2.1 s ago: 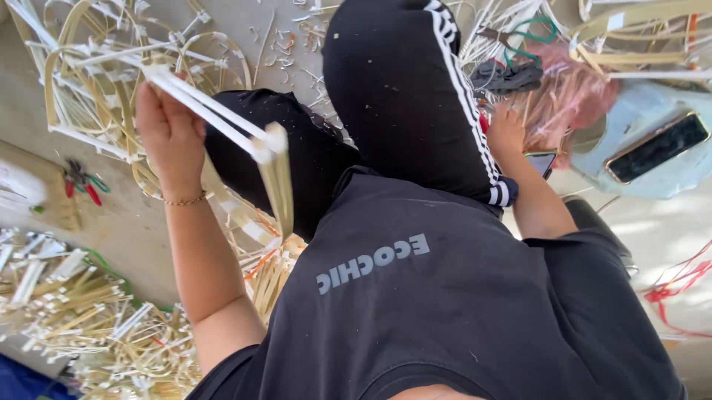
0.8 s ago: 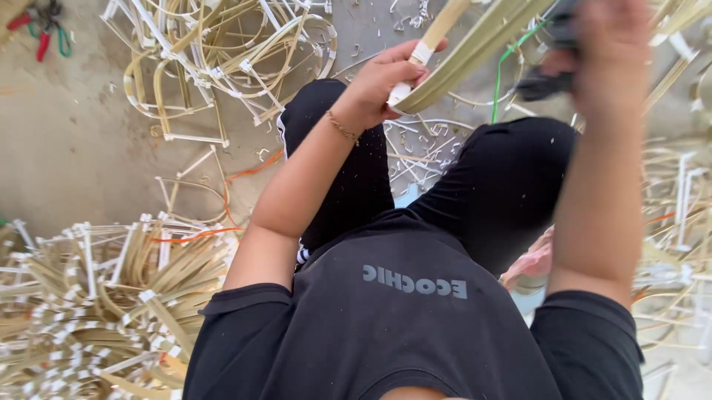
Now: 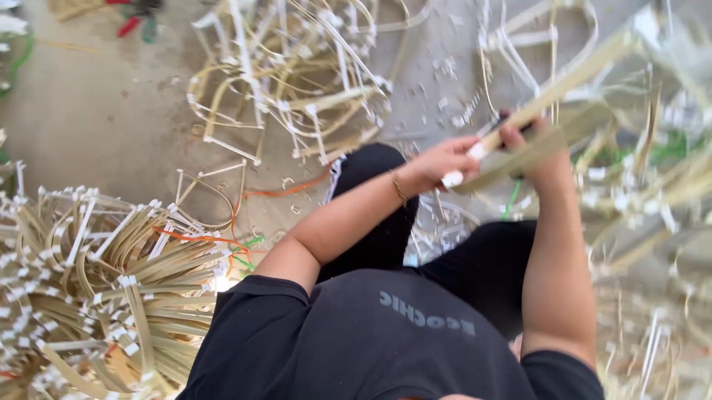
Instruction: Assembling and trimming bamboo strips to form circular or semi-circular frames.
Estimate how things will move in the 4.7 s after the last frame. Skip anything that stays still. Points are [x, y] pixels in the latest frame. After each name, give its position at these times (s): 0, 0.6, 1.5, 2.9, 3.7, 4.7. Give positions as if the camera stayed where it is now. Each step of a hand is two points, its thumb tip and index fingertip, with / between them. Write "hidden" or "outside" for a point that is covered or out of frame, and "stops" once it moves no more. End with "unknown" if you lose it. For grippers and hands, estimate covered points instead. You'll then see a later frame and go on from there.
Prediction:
D-shaped bamboo frame with white crossbar: [556, 106] [551, 184] [453, 214] [450, 204] [469, 200] [506, 142]
dark grey cloth: [510, 133] [513, 144] [498, 240] [499, 241] [533, 230] hidden
left hand: [479, 161]/[492, 148] [477, 144]/[480, 155] [439, 221]/[426, 219] [452, 237]/[441, 235] [441, 175]/[469, 158] [464, 167]/[480, 147]
right hand: [505, 130]/[508, 117] [509, 129]/[518, 122] [472, 248]/[479, 230] [481, 235]/[493, 230] [537, 205]/[532, 205] unknown

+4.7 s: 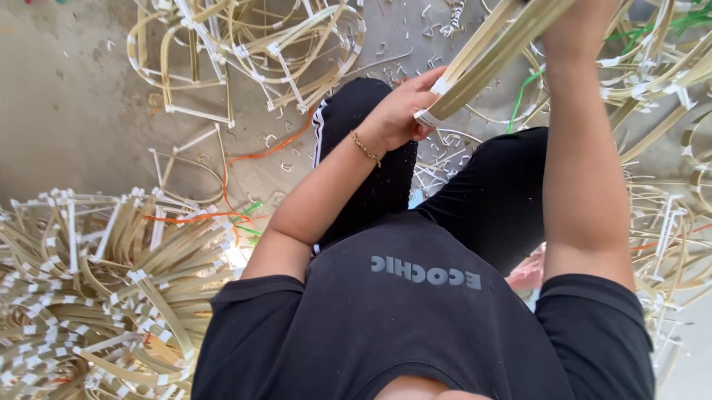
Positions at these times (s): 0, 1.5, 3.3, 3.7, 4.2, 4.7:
D-shaped bamboo frame with white crossbar: [489, 56] [513, 28] [516, 84] [521, 80] [542, 58] [507, 59]
dark grey cloth: hidden [513, 28] hidden outside outside [558, 122]
left hand: [442, 98]/[459, 67] [437, 102]/[452, 74] [437, 110]/[457, 77] [443, 112]/[464, 80] [454, 110]/[475, 83] [437, 56]/[436, 28]

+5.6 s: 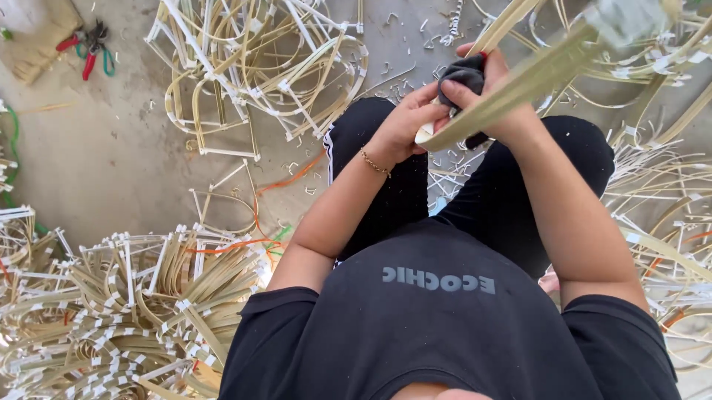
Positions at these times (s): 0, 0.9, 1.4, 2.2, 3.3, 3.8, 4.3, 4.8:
D-shaped bamboo frame with white crossbar: [523, 72] [518, 38] [500, 94] outside [444, 59] [385, 86] [392, 101] [457, 108]
dark grey cloth: [465, 89] [519, 51] [495, 39] [450, 77] [441, 76] [450, 80] [449, 77] [448, 73]
left hand: [447, 106]/[460, 86] [445, 110]/[462, 88] [434, 86]/[452, 74] [429, 103]/[428, 103] [420, 85]/[433, 65] [418, 85]/[429, 74] [425, 91]/[432, 64] [428, 95]/[439, 73]
right hand: [451, 78]/[466, 55] [492, 40]/[516, 23] [474, 25]/[494, 13] [436, 62]/[444, 50] [427, 53]/[440, 48] [452, 48]/[461, 44] [435, 59]/[447, 45] [430, 61]/[447, 53]

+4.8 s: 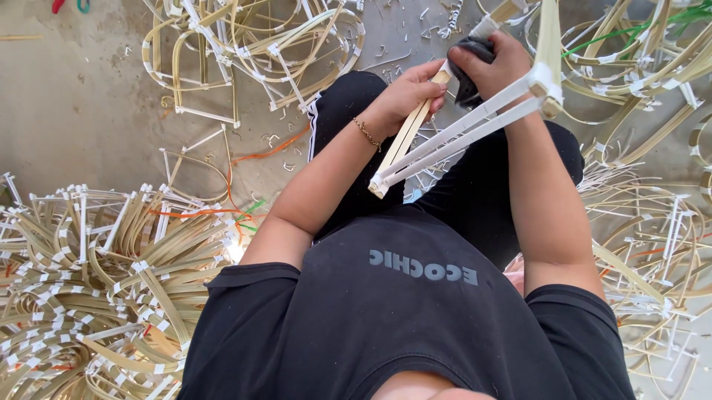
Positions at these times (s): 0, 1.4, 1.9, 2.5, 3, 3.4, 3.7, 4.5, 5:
D-shaped bamboo frame with white crossbar: [473, 106] [472, 82] [477, 79] [449, 80] [457, 6] [542, 79] [529, 52] [488, 58] [495, 55]
dark grey cloth: [471, 67] [472, 57] [471, 57] [482, 87] [444, 108] [543, 71] [519, 77] [518, 30] [464, 94]
left hand: [446, 87]/[460, 66] [444, 87]/[454, 79] [444, 90]/[453, 84] [437, 83]/[450, 69] [394, 7]/outside [420, 106]/[436, 80] [428, 113]/[450, 89] stops
right hand: [456, 51]/[474, 46] [452, 51]/[464, 52] [450, 55]/[461, 56] [475, 37]/[479, 36] [432, 92]/[452, 53] [541, 41]/[534, 43] [540, 32]/[533, 38] [510, 29]/[536, 7] [476, 67]/[490, 41]

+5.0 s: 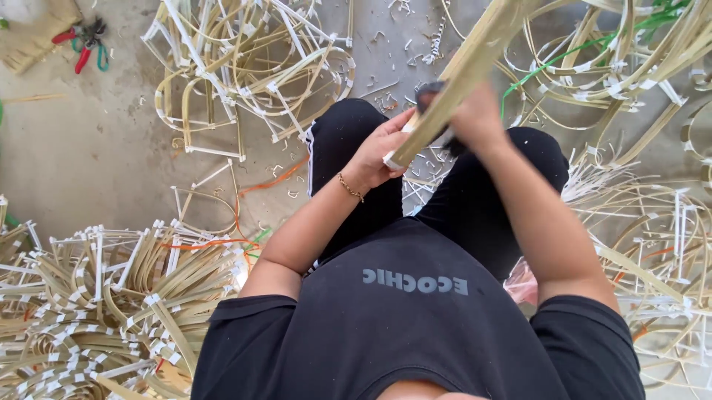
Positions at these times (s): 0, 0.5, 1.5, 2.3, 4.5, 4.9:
D-shaped bamboo frame with white crossbar: [462, 72] [383, 84] [418, 123] [462, 132] [204, 29] [204, 29]
dark grey cloth: [439, 111] [483, 97] [456, 203] [463, 160] hidden hidden
left hand: [411, 132]/[422, 107] [401, 125]/[427, 95] [328, 56]/[338, 49] [386, 172]/[391, 111] [433, 124]/[432, 100] [441, 111]/[441, 80]
right hand: [446, 85]/[455, 61] [472, 94]/[471, 63] [419, 208]/[434, 196] [467, 135]/[468, 129] unknown

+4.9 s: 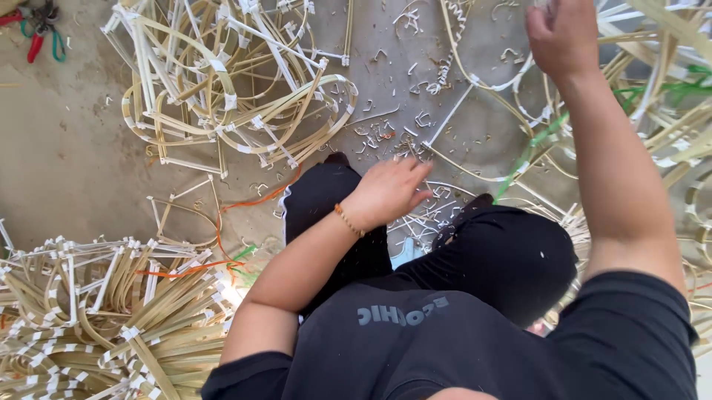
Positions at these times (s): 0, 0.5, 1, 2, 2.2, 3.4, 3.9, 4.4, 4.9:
D-shaped bamboo frame with white crossbar: [623, 28] [465, 253] [424, 302] [447, 231] [442, 200] [504, 252] [418, 196] [397, 185] [463, 160]
dark grey cloth: hidden hidden hidden hidden hidden [599, 343] [551, 287] [544, 323] [434, 224]
left hand: [430, 192]/[432, 160] [481, 145]/[487, 126] [469, 235]/[488, 226] [406, 162]/[418, 141] [375, 152]/[371, 122] [468, 229]/[474, 201] [430, 200]/[442, 187] [399, 193]/[417, 176] [407, 200]/[423, 170]
right hand: [542, 25]/[548, 10] [534, 293]/[509, 240] [480, 225]/[535, 212] [496, 228]/[510, 186] [510, 212]/[512, 184] unknown

